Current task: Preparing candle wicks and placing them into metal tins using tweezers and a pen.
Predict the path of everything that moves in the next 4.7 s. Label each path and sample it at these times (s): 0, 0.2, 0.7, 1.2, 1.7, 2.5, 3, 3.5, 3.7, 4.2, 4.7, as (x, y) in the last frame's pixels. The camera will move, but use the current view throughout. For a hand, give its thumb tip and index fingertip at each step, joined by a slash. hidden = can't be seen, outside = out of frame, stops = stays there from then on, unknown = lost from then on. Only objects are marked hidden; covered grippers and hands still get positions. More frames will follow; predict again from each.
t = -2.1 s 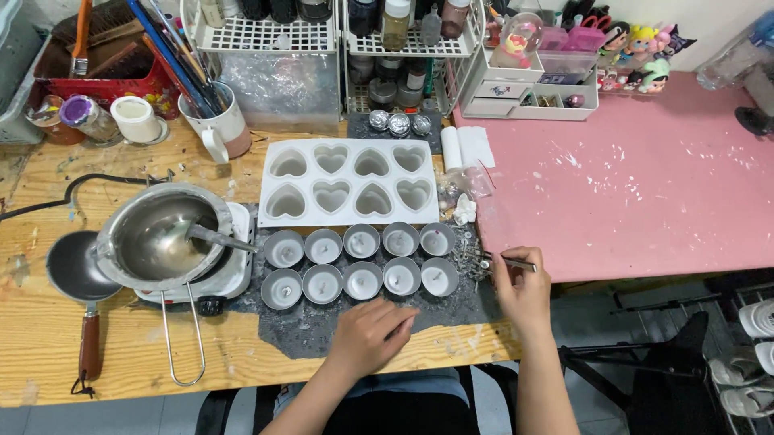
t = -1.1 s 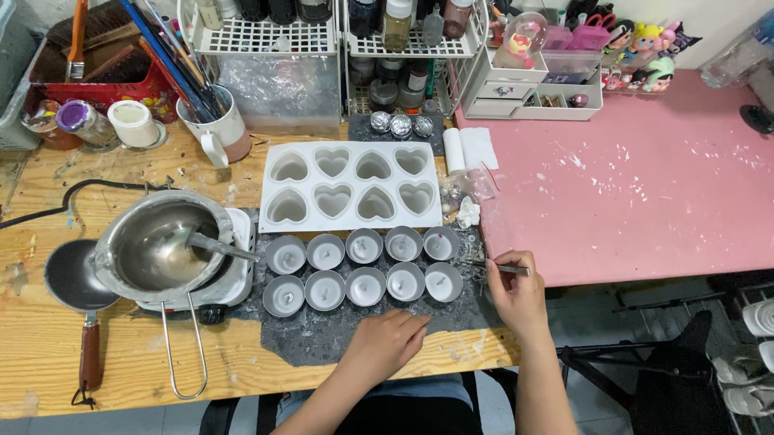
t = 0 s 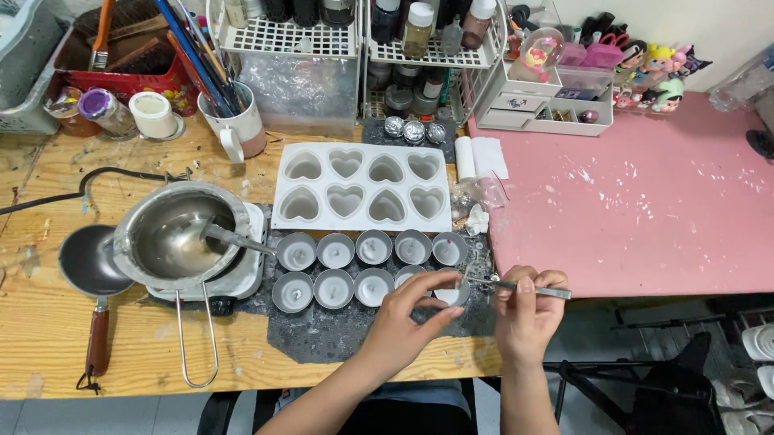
metal tweezers: (519, 286) (508, 300) (503, 300) (507, 321) (507, 328) (504, 318) (498, 222) (445, 191) stops
short candle wick with metal tab: (462, 280) (439, 292) (429, 302) (429, 304) (428, 312) (431, 302) (448, 213) (424, 198) stops
left hand: (458, 311)/(458, 274) (444, 302)/(450, 285) (432, 311)/(437, 296) (432, 312)/(435, 299) (432, 322)/(437, 304) (429, 312)/(436, 295) (403, 253)/(396, 230) (399, 256)/(388, 230) stops
right hand: (524, 279)/(535, 282) (511, 293)/(524, 295) (513, 302)/(521, 297) (513, 320)/(535, 315) (502, 327)/(532, 320) (497, 316)/(525, 313) (492, 220)/(511, 217) (436, 194)/(446, 187) (433, 196)/(442, 189) stops

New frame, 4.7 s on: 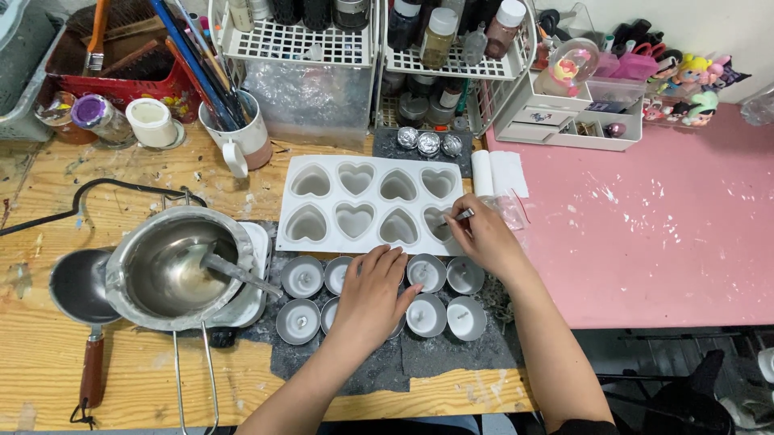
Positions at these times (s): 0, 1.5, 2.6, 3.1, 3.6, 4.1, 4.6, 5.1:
metal tweezers: (458, 217) (469, 215) (468, 218) (470, 218) (492, 211) (574, 278) (534, 299) (547, 294)
left hand: (418, 289)/(403, 255) (433, 230)/(437, 222) (423, 232)/(430, 223) (425, 234)/(434, 219) (422, 236)/(434, 218) (439, 349)/(448, 330) (442, 373)/(453, 359) (442, 377)/(443, 356)
right hand: (448, 223)/(456, 216) (456, 219)/(464, 211) (456, 225)/(468, 216) (457, 223)/(471, 214) (485, 206)/(500, 203) (563, 271)/(566, 272) (523, 294)/(535, 293) (534, 286)/(548, 286)

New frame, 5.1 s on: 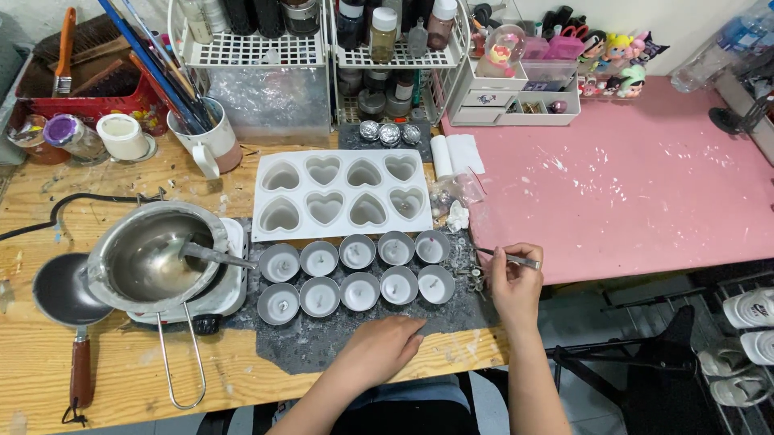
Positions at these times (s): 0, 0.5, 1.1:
metal tweezers: (509, 257) (493, 247) (498, 241)
right hand: (497, 251)/(509, 250) (476, 247)/(481, 242) (488, 237)/(497, 238)

